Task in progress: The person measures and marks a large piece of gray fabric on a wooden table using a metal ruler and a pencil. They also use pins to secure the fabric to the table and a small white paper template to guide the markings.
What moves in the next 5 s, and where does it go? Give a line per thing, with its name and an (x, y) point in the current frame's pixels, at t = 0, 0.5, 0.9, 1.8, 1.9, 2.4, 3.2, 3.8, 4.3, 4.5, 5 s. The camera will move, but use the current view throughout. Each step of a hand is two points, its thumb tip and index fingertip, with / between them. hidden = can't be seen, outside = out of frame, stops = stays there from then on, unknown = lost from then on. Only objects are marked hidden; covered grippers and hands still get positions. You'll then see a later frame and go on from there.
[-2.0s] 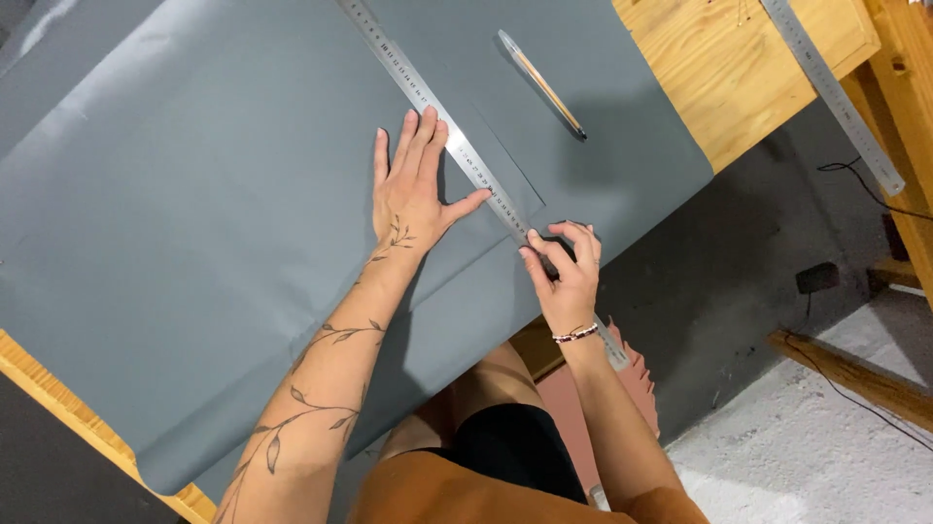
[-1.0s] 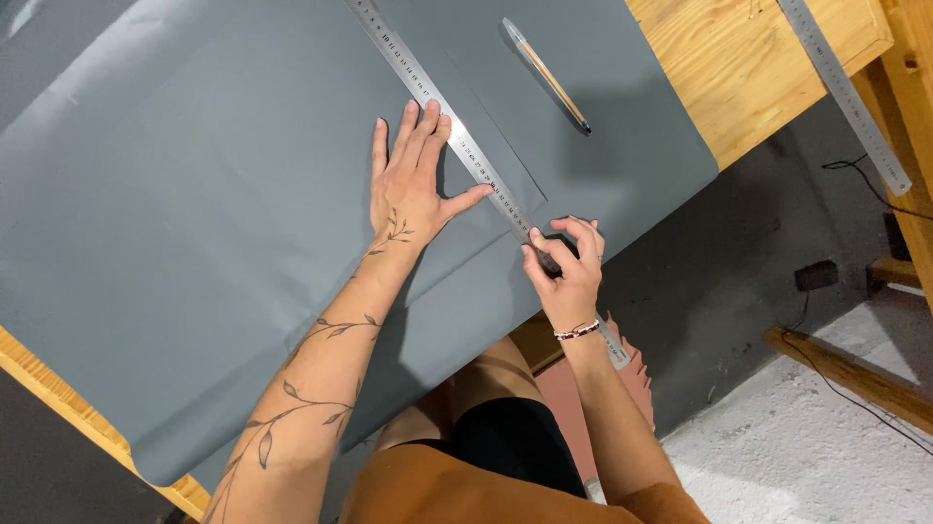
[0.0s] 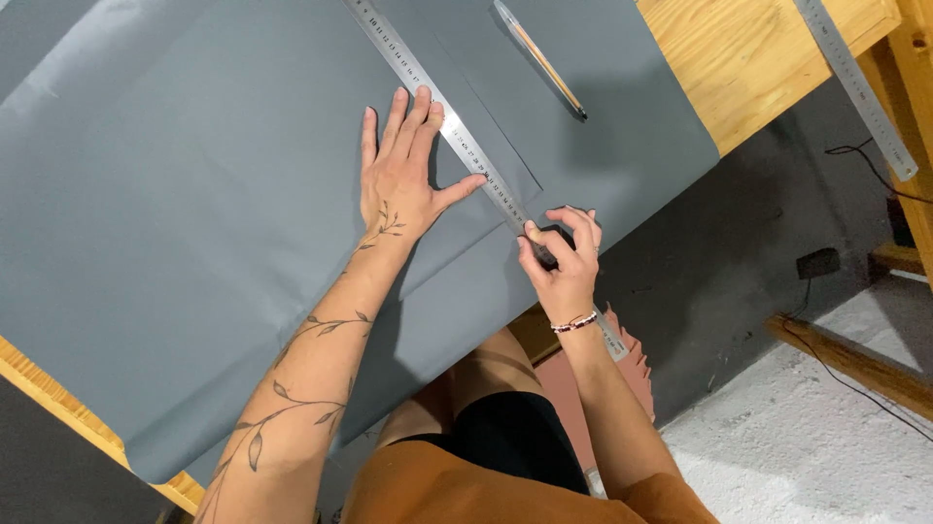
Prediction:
shorter steel ruler: (474, 157) (474, 157) (474, 155) (469, 152) (471, 152) (464, 144) (439, 116) (396, 72) outside stops
orange ballpoint pen: (541, 60) (541, 60) (541, 60) (541, 60) (541, 60) (541, 60) (528, 12) outside outside outside outside
left hand: (486, 175)/(437, 105) (488, 176)/(439, 106) (488, 174)/(439, 101) (490, 177)/(441, 106) (491, 178)/(441, 107) (488, 179)/(439, 113) (477, 169)/(429, 98) (468, 190)/(421, 119) (465, 184)/(424, 100) stops
right hand: (524, 235)/(527, 238) (524, 236)/(527, 237) (524, 235)/(528, 237) (523, 236)/(527, 230) (524, 237)/(528, 230) (559, 161)/(582, 137) (554, 54)/(559, 20) outside outside outside outside

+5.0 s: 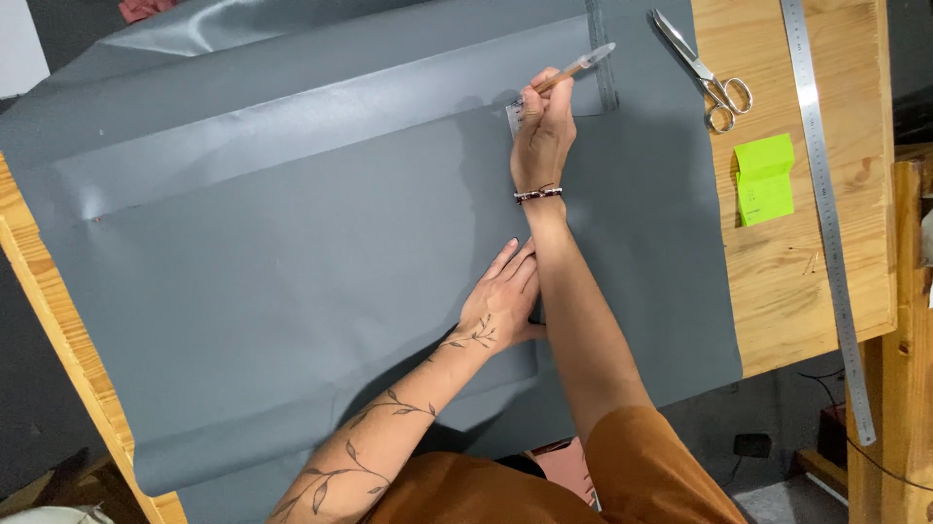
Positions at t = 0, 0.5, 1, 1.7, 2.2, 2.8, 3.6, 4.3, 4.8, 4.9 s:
shorter steel ruler: (513, 124) (556, 297) (570, 310) (382, 256) (315, 196) (508, 160) (618, 176) (616, 158) stops
orange ballpoint pen: (569, 71) (641, 309) (604, 430) (515, 313) (445, 163) (608, 283) (669, 274) (669, 284) stops
left hand: (554, 334)/(552, 254) (566, 335)/(551, 264) (417, 305)/(400, 273) (248, 287)/(223, 275) (243, 282)/(210, 268) (251, 281)/(217, 260) (392, 296)/(358, 257) (589, 165)/(561, 117) (607, 228)/(568, 184) (594, 258)/(552, 219)
right hand: (534, 92)/(530, 94) (629, 280)/(617, 278) (579, 444)/(623, 427) (480, 304)/(492, 287) (428, 175)/(430, 148) (581, 267)/(600, 259) (669, 283)/(696, 271) (773, 258)/(783, 256) (738, 236)/(742, 230) (725, 235)/(732, 232)

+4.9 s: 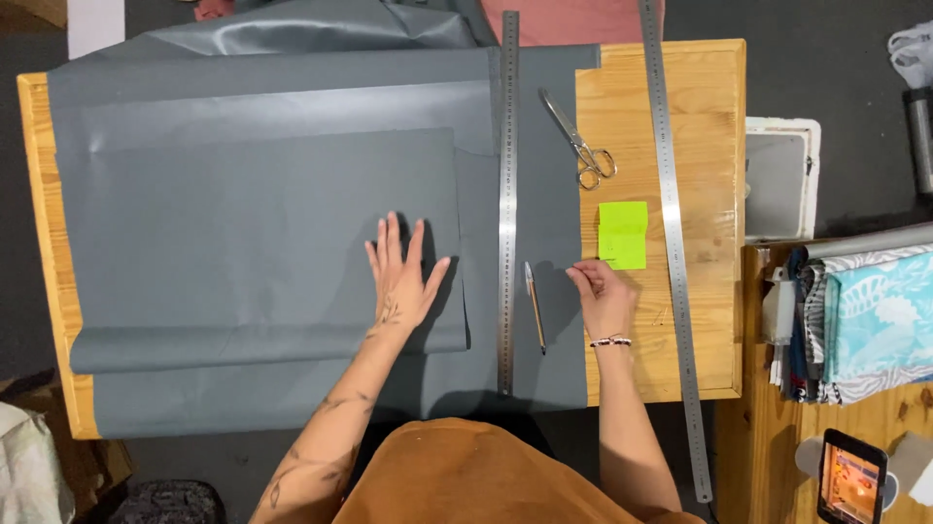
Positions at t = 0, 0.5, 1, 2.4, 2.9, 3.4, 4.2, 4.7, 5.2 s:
sewing pin: (571, 271) hidden hidden (458, 166) (448, 160) (438, 154) (461, 115) (445, 127) (450, 113)
left hand: (448, 260)/(421, 223) (379, 301)/(350, 277) (384, 320)/(364, 296) (406, 170)/(385, 138) (256, 166)/(223, 143) (419, 157)/(410, 130) (460, 147)/(415, 128) (451, 147)/(417, 131) (441, 144)/(421, 136)
right hand: (569, 270)/(575, 269) (574, 279)/(587, 278) (581, 271)/(588, 271) (469, 169)/(466, 166) (422, 162)/(421, 161) (448, 155)/(448, 156) (466, 116)/(468, 110) (458, 122)/(453, 124) (456, 111)/(458, 108)

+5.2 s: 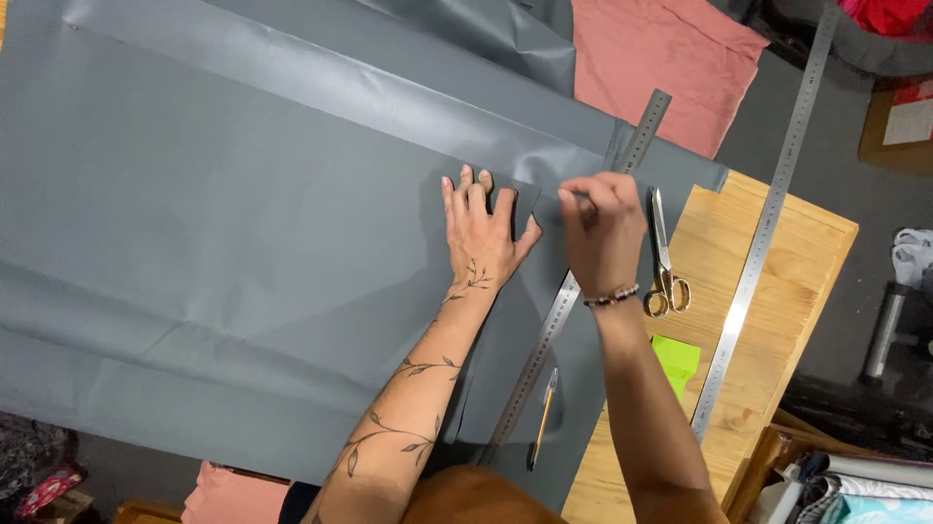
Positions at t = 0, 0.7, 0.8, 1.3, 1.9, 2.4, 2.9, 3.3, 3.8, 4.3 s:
shorter steel ruler: (570, 287) (570, 287) (570, 287) (570, 287) (570, 287) (570, 287) (570, 287) (570, 287) (560, 298) (421, 146)
sewing pin: (560, 191) (528, 183) (529, 183) (524, 183) (520, 184) (518, 182) (505, 183) (515, 179) stops
left hand: (525, 213)/(508, 197) (531, 207)/(509, 195) (531, 207)/(508, 194) (523, 216)/(502, 187) (496, 212)/(498, 186) (487, 206)/(495, 187) (493, 206)/(499, 189) (499, 206)/(511, 189) (492, 208)/(501, 187) (382, 186)/(427, 166)
right hand: (565, 190)/(569, 187) (538, 191)/(532, 185) (535, 192)/(533, 190) (534, 191)/(531, 185) (528, 187)/(525, 182) (527, 186)/(523, 182) (512, 186)/(529, 168) (585, 230)/(602, 229) (567, 271)/(581, 275) (485, 249)/(490, 227)

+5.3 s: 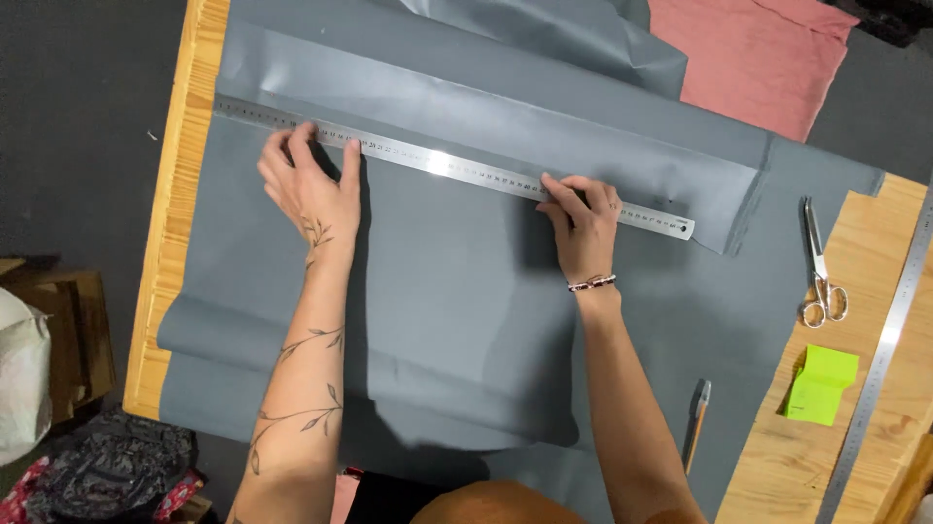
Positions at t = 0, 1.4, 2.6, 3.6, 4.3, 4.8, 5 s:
shorter steel ruler: (452, 166) (461, 153) (449, 160) (321, 150) (355, 201) stops
large gray fabric: (474, 269) (474, 269) (474, 269) (415, 263) (377, 281) stops
left hand: (353, 145)/(312, 130) (383, 145)/(282, 103) (343, 138)/(285, 114) (212, 201)/(195, 183) (200, 159)/(180, 144) (234, 126)/(209, 130) (231, 127)/(208, 125)
right hand: (540, 200)/(544, 179) (628, 227)/(641, 205) (629, 230)/(644, 215) (262, 114)/(269, 98) (278, 139)/(275, 124) (272, 102)/(287, 104) (270, 101)/(276, 95)

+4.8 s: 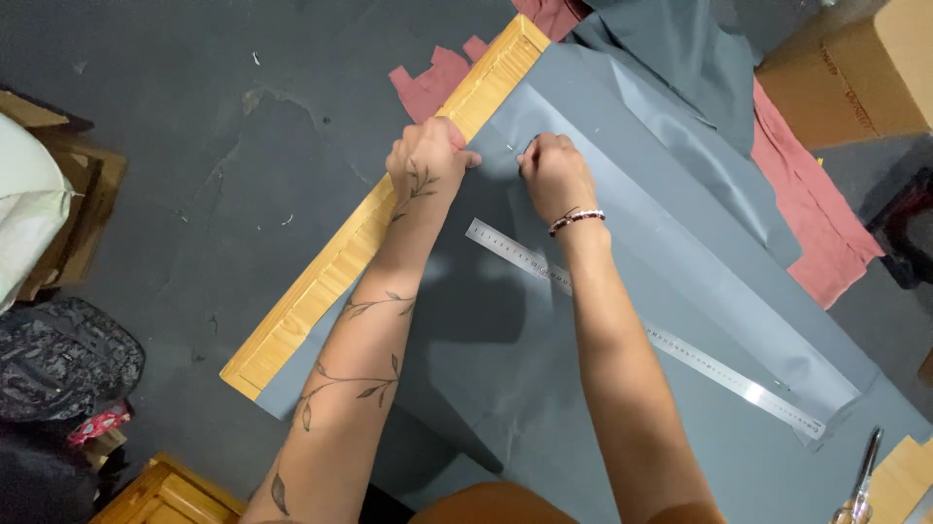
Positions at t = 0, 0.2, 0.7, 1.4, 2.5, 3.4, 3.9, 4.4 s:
sewing pin: (513, 148) (523, 152) (498, 135) (484, 137) (478, 146) (461, 159) stops
large gray fabric: (569, 371) (569, 371) (569, 371) (569, 371) (552, 369) (591, 375) stops
left hand: (477, 160)/(452, 152) (474, 160)/(456, 149) (476, 159)/(448, 144) (468, 158)/(463, 148) (472, 154)/(465, 144) (466, 131)/(464, 141) (487, 125)/(470, 144) (488, 133)/(479, 143)
right hand: (522, 157)/(534, 165) (527, 159)/(536, 157) (506, 143)/(501, 136) (496, 143)/(489, 139) (487, 148)/(482, 144) (466, 164)/(464, 155) (467, 166)/(461, 155) (465, 161)/(482, 158)

